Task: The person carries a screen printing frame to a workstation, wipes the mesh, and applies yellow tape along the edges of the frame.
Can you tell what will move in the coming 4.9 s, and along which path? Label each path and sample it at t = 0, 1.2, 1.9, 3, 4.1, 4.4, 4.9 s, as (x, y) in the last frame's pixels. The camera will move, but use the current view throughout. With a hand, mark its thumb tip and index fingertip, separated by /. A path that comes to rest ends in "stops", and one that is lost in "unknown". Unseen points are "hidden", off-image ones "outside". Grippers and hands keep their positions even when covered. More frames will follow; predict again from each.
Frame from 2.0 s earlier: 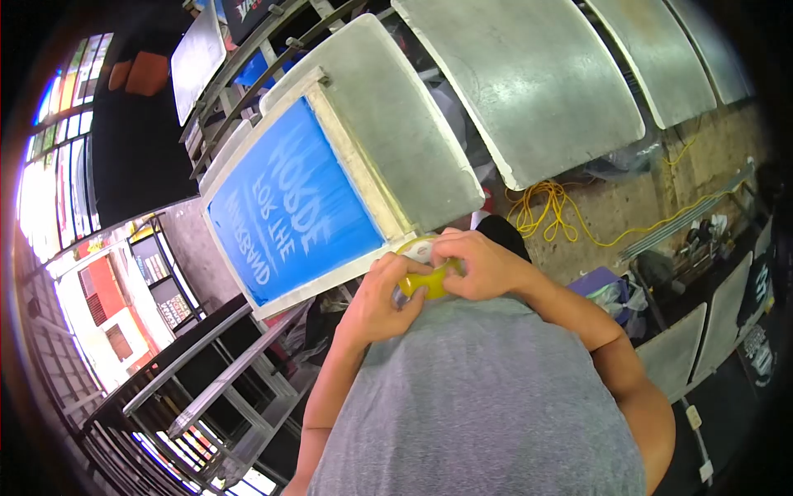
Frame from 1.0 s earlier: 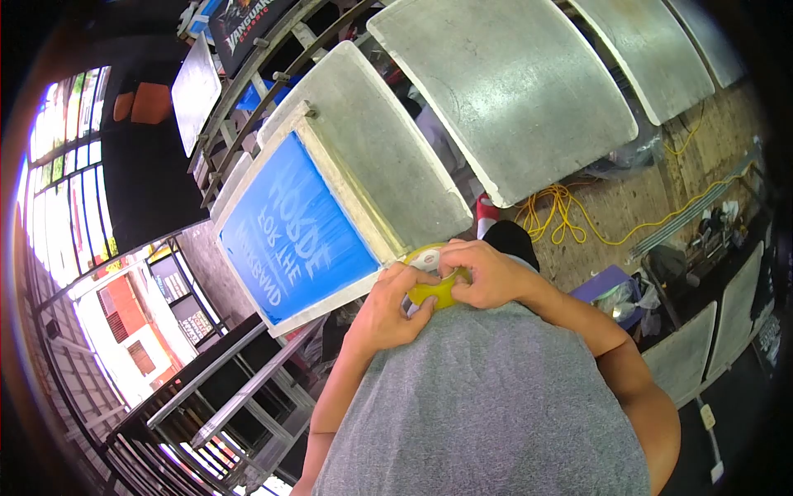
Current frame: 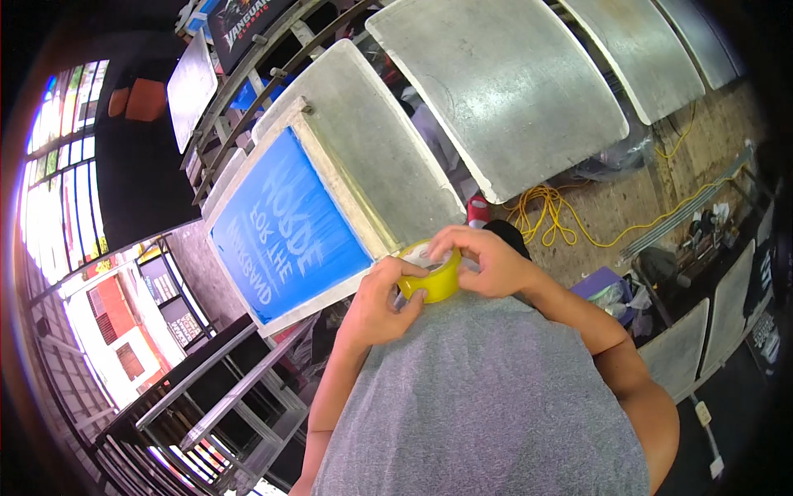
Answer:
yellow tape roll: (428, 270) (423, 258) (413, 293) (423, 276) (417, 298) (391, 302) (277, 381)
left hand: (423, 294)/(422, 271) (430, 280)/(426, 266) (396, 267)/(398, 255) (447, 295)/(442, 268) (422, 311)/(410, 257) (396, 308)/(395, 269) (316, 411)/(308, 404)
right hand: (456, 267)/(445, 257) (456, 252)/(457, 246) (445, 286)/(441, 281) (449, 280)/(447, 238) (421, 244)/(437, 264) (421, 226)/(440, 256) (386, 468)/(374, 450)

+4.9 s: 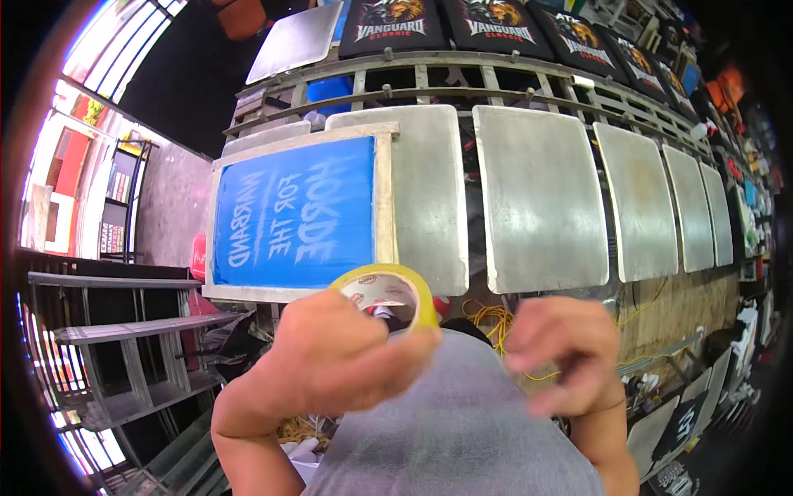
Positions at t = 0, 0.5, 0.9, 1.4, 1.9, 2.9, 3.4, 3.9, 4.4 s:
yellow tape roll: (383, 306) (344, 417) (356, 422) (343, 425) (362, 279) (387, 293) (382, 302) (386, 306) (382, 309)
left hand: (406, 354)/(423, 336) outside outside outside (348, 265)/(346, 255) (385, 273)/(385, 265) (382, 286)/(383, 278) (388, 290)/(388, 281) (381, 294)/(382, 286)
right hand: (497, 404)/(517, 368) outside outside outside (599, 270)/(627, 268) (526, 348)/(534, 347) (526, 332)/(523, 332) (516, 342)/(517, 347) (521, 339)/(523, 337)

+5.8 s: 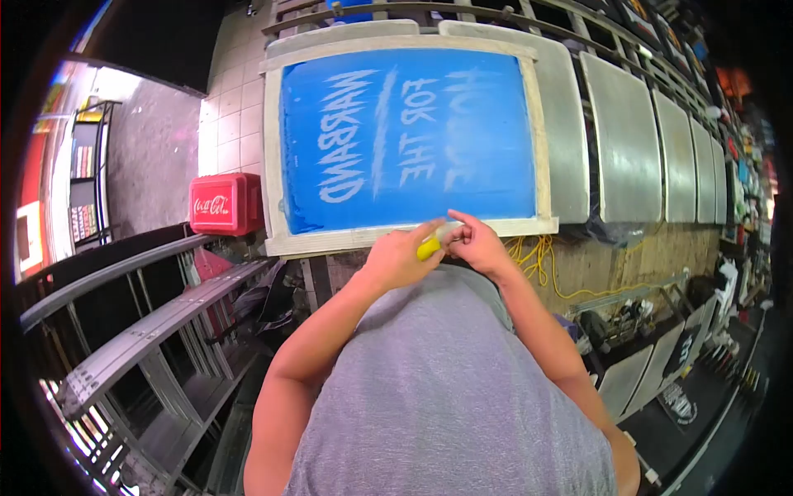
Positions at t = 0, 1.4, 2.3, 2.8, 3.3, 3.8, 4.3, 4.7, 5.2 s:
yellow tape roll: (434, 242) (266, 245) (281, 241) (252, 376) (301, 176) (331, 135) stops
clear tape strip: hidden (416, 229) (519, 239) hidden hidden hidden (533, 181) (421, 227) (417, 229)
left hand: (439, 252)/(438, 226) (271, 223)/(253, 240) (289, 262)/(287, 249) outside (297, 194)/(289, 175) (345, 151)/(337, 117) (244, 193)/(216, 176) (276, 219)/(278, 219) (285, 235)/(280, 228)
right hand: (451, 244)/(448, 215) (555, 193)/(558, 219) (705, 220)/(706, 226) (757, 324)/(753, 323) (763, 320)/(756, 324) (767, 278)/(754, 290) (706, 201)/(691, 214) (566, 208)/(573, 194) (544, 211)/(552, 200)

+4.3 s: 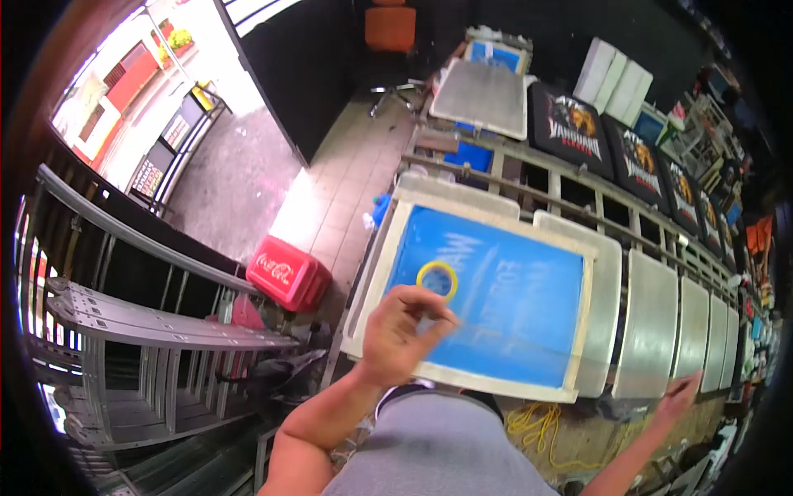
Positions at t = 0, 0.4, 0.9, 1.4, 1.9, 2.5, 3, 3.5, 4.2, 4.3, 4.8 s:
yellow tape roll: (436, 281) (436, 281) (436, 281) (436, 281) (436, 281) (436, 281) (436, 281) (436, 281) (457, 289) (508, 314) (557, 387)
clear tape strip: (570, 360) (470, 377) (463, 378) (462, 380) (462, 378) (465, 380) stops
left hand: (445, 324)/(435, 305) (372, 328)/(372, 328) (365, 341)/(361, 334) (369, 343)/(355, 326) stops
right hand: (697, 371)/(683, 383) (588, 383)/(596, 372) (570, 384)/(578, 376) (569, 384)/(581, 378) (569, 384)/(581, 379) (567, 384)/(581, 379) (567, 391)/(583, 386) (575, 369)/(581, 367) (453, 310)/(460, 302) (503, 329)/(511, 322) (546, 392)/(553, 390)

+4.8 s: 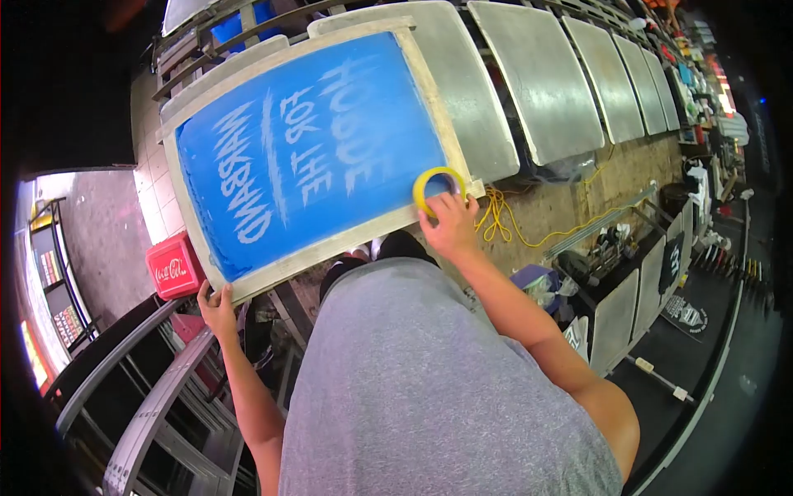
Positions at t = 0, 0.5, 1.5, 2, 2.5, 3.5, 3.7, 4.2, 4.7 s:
yellow tape roll: (440, 192) (459, 178) (239, 276) (272, 266) (321, 302) (348, 284) (351, 291) (330, 299) (331, 280)
clear tape strip: hidden hidden hidden hidden hidden hidden hidden (355, 269) (359, 248)
left hand: (227, 282)/(208, 278) (225, 283)/(205, 279) (213, 287)/(201, 284) (212, 282)/(201, 282) (312, 319)/(308, 298) (351, 329)/(348, 316) (349, 336)/(350, 320) (323, 313)/(310, 300) (337, 299)/(327, 278)
right hand: (427, 207)/(435, 200) (443, 196)/(450, 188) (245, 302)/(237, 299) (276, 292)/(274, 281) (333, 306)/(316, 278) (386, 255)/(365, 247) (386, 262)/(374, 254) (380, 269)/(383, 261) (366, 233)/(369, 239)

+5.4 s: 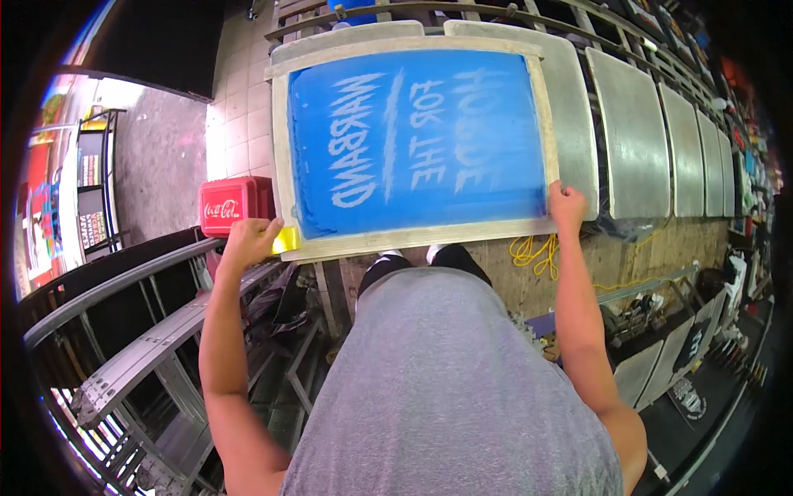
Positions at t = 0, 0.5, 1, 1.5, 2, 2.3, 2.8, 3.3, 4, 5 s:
yellow tape roll: (280, 239) (269, 240) (305, 417) (297, 426) (308, 157) (329, 158) stops
clear tape strip: (424, 217) (448, 221) hidden hidden hidden hidden (615, 310) (436, 228) (427, 224) (426, 221)
left hand: (278, 219)/(267, 236) (288, 236)/(287, 217) (326, 494)/outside outside (313, 177)/(302, 152) (345, 181)/(339, 143) (305, 403)/(258, 331) (272, 228)/(274, 222) (295, 234)/(276, 221) (297, 227)/(277, 220)
right hand: (556, 177)/(560, 197) (620, 166)/(618, 185) (767, 309)/(770, 317) unknown

